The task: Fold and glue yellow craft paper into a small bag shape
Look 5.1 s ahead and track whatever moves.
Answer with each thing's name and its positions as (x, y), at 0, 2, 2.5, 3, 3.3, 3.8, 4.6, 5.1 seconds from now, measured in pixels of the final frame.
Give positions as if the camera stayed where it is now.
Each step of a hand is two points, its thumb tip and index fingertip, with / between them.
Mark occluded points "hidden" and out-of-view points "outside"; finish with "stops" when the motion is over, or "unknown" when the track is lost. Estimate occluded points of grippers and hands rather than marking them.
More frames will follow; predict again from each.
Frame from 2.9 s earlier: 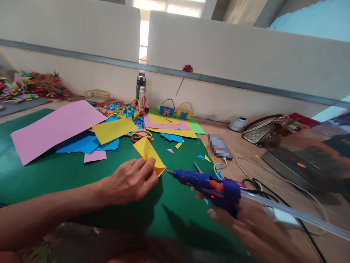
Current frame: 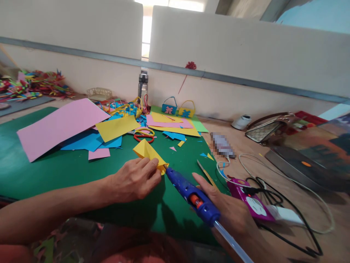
folded yellow paper bag: (150, 156) (153, 155) (153, 156) (158, 153) (163, 161) (167, 169) (169, 173) (169, 175)
blue hot glue gun: (195, 197) hidden (200, 193) (192, 161) (192, 166) (204, 168) stops
left hand: (156, 175)/(156, 174) (158, 180)/(159, 178) (158, 179)/(158, 179) (153, 164)/(154, 167) (156, 163)/(155, 167) (159, 166)/(159, 170) (163, 171)/(163, 174) (163, 172)/(162, 177)

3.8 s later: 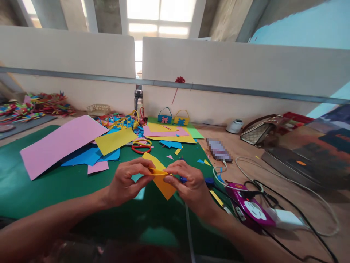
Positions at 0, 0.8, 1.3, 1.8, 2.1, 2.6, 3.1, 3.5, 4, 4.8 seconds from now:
folded yellow paper bag: (160, 176) (162, 180) (162, 182) (160, 191) (161, 195) (161, 195) (161, 192) (164, 194) (167, 193) (169, 184)
left hand: (152, 174)/(152, 178) (156, 178)/(156, 182) (156, 179)/(156, 184) (157, 179)/(158, 172) (156, 179)/(158, 182) (156, 178)/(157, 183) (156, 177)/(157, 180) (163, 176)/(164, 179) (164, 176)/(165, 183) (159, 172)/(159, 176)
right hand: (164, 175)/(161, 174) (166, 177)/(167, 183) (162, 179)/(164, 182) (162, 178)/(163, 182) (161, 179)/(162, 184) (161, 180)/(162, 181) (165, 179)/(166, 182) (166, 179)/(167, 178) (167, 179)/(168, 183) (178, 171)/(177, 164)

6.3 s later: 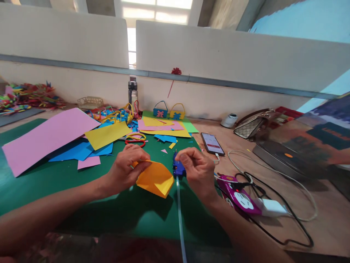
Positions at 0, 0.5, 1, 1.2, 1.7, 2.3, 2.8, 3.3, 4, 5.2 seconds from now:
folded yellow paper bag: (155, 179) (149, 158) (149, 156) (150, 157) (146, 156) (150, 161) (151, 161) (148, 161) (157, 156) (163, 153)
left hand: (150, 161)/(148, 165) (149, 177)/(146, 182) (150, 183)/(147, 184) (151, 186)/(147, 186) (148, 172)/(143, 178) (149, 175)/(149, 180) (148, 174)/(146, 180) (148, 178)/(143, 183) (148, 168)/(150, 173) (153, 169)/(150, 175)
right hand: (182, 151)/(180, 162) (175, 155)/(175, 164) (160, 165)/(162, 187) (157, 167)/(163, 186) (167, 163)/(173, 173) (166, 174)/(156, 175) (166, 175)/(166, 182) (167, 161)/(164, 180) (162, 164)/(162, 179) (158, 172)/(157, 185)

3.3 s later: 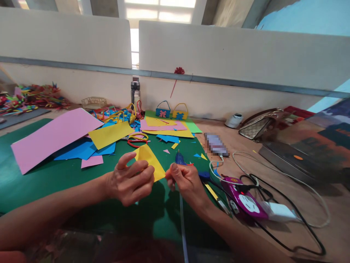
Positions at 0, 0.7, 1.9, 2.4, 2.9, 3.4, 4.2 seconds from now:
folded yellow paper bag: (150, 161) (160, 157) (165, 154) (165, 153) (166, 153) (163, 155) (162, 175)
left hand: (150, 178)/(145, 184) (150, 168)/(152, 174) (155, 169)/(152, 175) (156, 168)/(153, 175) (156, 170)/(160, 168) (155, 179)/(147, 170) (159, 157)/(149, 168)
right hand: (170, 162)/(166, 180) (164, 165)/(164, 179) (160, 172)/(160, 186) (160, 170)/(159, 184) (162, 167)/(160, 181) (167, 163)/(167, 176) (164, 157)/(162, 164)

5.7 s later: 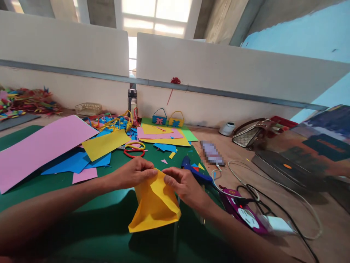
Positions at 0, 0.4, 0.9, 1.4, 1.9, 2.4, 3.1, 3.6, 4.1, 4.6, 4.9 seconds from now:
folded yellow paper bag: (155, 204) (156, 204) (156, 190) (152, 193) (150, 195) (147, 192) (147, 174) (145, 174) (152, 172) (153, 174) (155, 174)
left hand: (159, 172)/(144, 176) (161, 175)/(154, 181) (147, 167)/(150, 176) (146, 178)/(141, 186) (146, 180)/(141, 186) (139, 176)/(141, 168) (140, 170)/(138, 171) (141, 173)/(137, 179) (145, 180)/(142, 189) (146, 183)/(141, 192) (146, 184)/(142, 195)
right hand: (162, 176)/(160, 177) (159, 177)/(162, 185) (166, 171)/(166, 179) (170, 165)/(170, 178) (158, 179)/(159, 182) (164, 172)/(161, 167) (154, 188)/(153, 193) (148, 197)/(150, 192) (151, 193)/(154, 199) (146, 201)/(146, 195) (149, 198)/(148, 197)

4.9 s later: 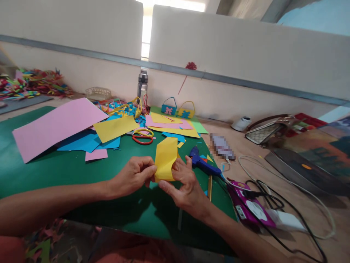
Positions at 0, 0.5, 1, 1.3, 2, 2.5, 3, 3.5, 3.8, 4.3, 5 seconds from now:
folded yellow paper bag: (166, 159) (164, 158) (165, 157) (164, 158) (156, 175) (156, 183) (158, 182) (164, 183) (165, 189) (161, 195) (165, 199)
left hand: (157, 168)/(152, 178) (153, 168)/(148, 177) (160, 181)/(171, 167) (163, 174)/(163, 174) (168, 161)/(159, 161) (171, 174)/(169, 173) (172, 177)/(172, 178) (171, 174)/(175, 179) (174, 177)/(178, 179) (174, 183)/(175, 185) (161, 159)/(176, 190)
right hand: (159, 181)/(157, 181) (160, 179)/(160, 180) (166, 180)/(162, 184) (169, 180)/(163, 182) (174, 175)/(177, 164) (177, 174)/(178, 170) (176, 175)/(178, 170) (180, 173)/(182, 163) (181, 178)/(180, 171) (178, 181)/(178, 185) (179, 174)/(181, 177)

